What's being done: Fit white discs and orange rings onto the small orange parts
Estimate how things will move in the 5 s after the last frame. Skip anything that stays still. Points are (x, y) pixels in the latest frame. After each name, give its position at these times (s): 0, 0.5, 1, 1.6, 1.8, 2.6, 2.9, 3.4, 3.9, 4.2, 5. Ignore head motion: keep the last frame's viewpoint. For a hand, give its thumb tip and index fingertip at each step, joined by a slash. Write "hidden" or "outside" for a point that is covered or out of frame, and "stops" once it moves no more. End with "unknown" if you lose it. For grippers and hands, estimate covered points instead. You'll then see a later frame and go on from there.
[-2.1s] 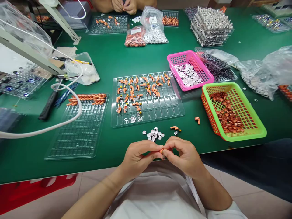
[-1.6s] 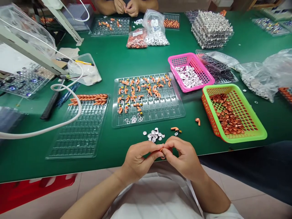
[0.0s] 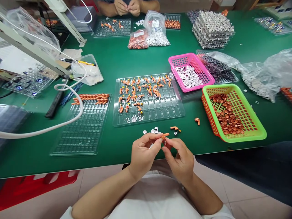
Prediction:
small orange earbud part: (165, 137) (166, 137) (168, 138) (168, 138) (168, 139) (167, 149) (167, 148) (166, 150) (167, 150) stops
left hand: (163, 139)/(164, 138) (166, 138)/(166, 138) (165, 140)/(168, 137) (164, 144)/(171, 137) (164, 145)/(170, 142) (164, 152)/(168, 150) (161, 151)/(168, 150) (159, 151)/(168, 152) (160, 153)/(167, 153) stops
right hand: (166, 147)/(164, 141) (167, 145)/(166, 140) (168, 144)/(167, 139) (170, 144)/(168, 137) (170, 147)/(168, 139) (169, 153)/(167, 146) (169, 153)/(166, 146) (168, 153)/(165, 147) (168, 154)/(165, 148) stops

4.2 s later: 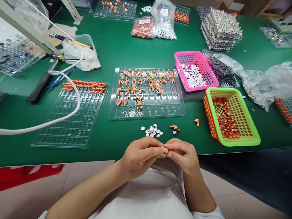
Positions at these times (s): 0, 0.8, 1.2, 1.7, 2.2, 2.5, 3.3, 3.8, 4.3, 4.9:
small orange earbud part: (166, 150) (166, 152) (165, 151) (166, 152) (164, 148) (161, 146) (162, 146) (161, 148) (162, 147) (162, 151)
left hand: (160, 152)/(167, 153) (160, 153)/(168, 154) (158, 152)/(167, 152) (157, 153)/(167, 152) (159, 150)/(165, 148) (159, 147)/(163, 143) (158, 147)/(164, 144) (158, 149)/(165, 146) (157, 150)/(165, 147) (155, 154)/(164, 154)
right hand: (167, 154)/(166, 147) (167, 155)/(165, 148) (167, 154)/(164, 148) (167, 154)/(165, 148) (167, 150)/(162, 146) (167, 149)/(160, 145) (164, 147)/(161, 144) (163, 150)/(158, 146) (164, 150)/(159, 147) (165, 153)/(159, 146)

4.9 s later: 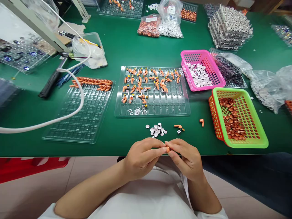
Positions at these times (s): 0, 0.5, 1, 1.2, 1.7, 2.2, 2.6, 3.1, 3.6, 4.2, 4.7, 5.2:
small orange earbud part: (167, 149) (169, 150) (168, 150) (168, 150) (167, 150) (169, 151) (169, 151) (169, 151) (168, 149) (168, 148) (167, 147) (165, 143)
right hand: (170, 152)/(165, 144) (171, 153)/(166, 144) (171, 153)/(166, 145) (171, 153)/(167, 145) (170, 152)/(163, 146) (171, 153)/(166, 144) (171, 154)/(166, 144) (171, 153)/(166, 144) (171, 152)/(166, 143) (170, 152)/(165, 142) (169, 152)/(164, 141) (167, 147)/(163, 137)

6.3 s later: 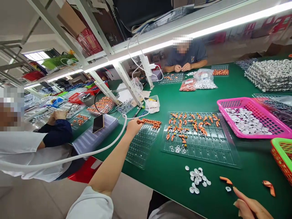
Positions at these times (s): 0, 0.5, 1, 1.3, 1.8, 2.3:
small orange earbud part: (226, 180) (226, 180) (226, 180) (226, 180) (227, 179) (236, 190)

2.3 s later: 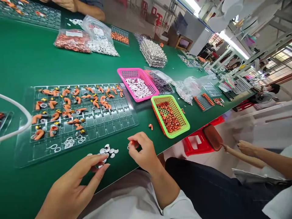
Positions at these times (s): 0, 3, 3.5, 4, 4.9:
small orange earbud part: (134, 144) hidden hidden hidden (128, 157)
small white disc: (129, 147) hidden hidden hidden (126, 162)
left hand: (105, 169)/(107, 158) outside unknown
right hand: (131, 146)/(126, 141) (138, 142)/(137, 150) (137, 144)/(135, 147) (137, 142)/(133, 141) (131, 160)/(128, 158)

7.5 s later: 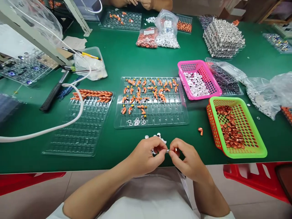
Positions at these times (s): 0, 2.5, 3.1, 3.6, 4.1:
small orange earbud part: (172, 150) (200, 151) (196, 144) (171, 162) (155, 150)
small white disc: (168, 151) hidden hidden (164, 160) (149, 149)
left hand: (164, 151)/(166, 155) (101, 177)/(103, 177) (143, 203)/(146, 182) (162, 162)/(165, 158) (146, 150)/(148, 152)
right hand: (171, 153)/(173, 156) (195, 148)/(193, 149) (191, 144)/(190, 147) (168, 161)/(166, 166) (152, 152)/(152, 155)

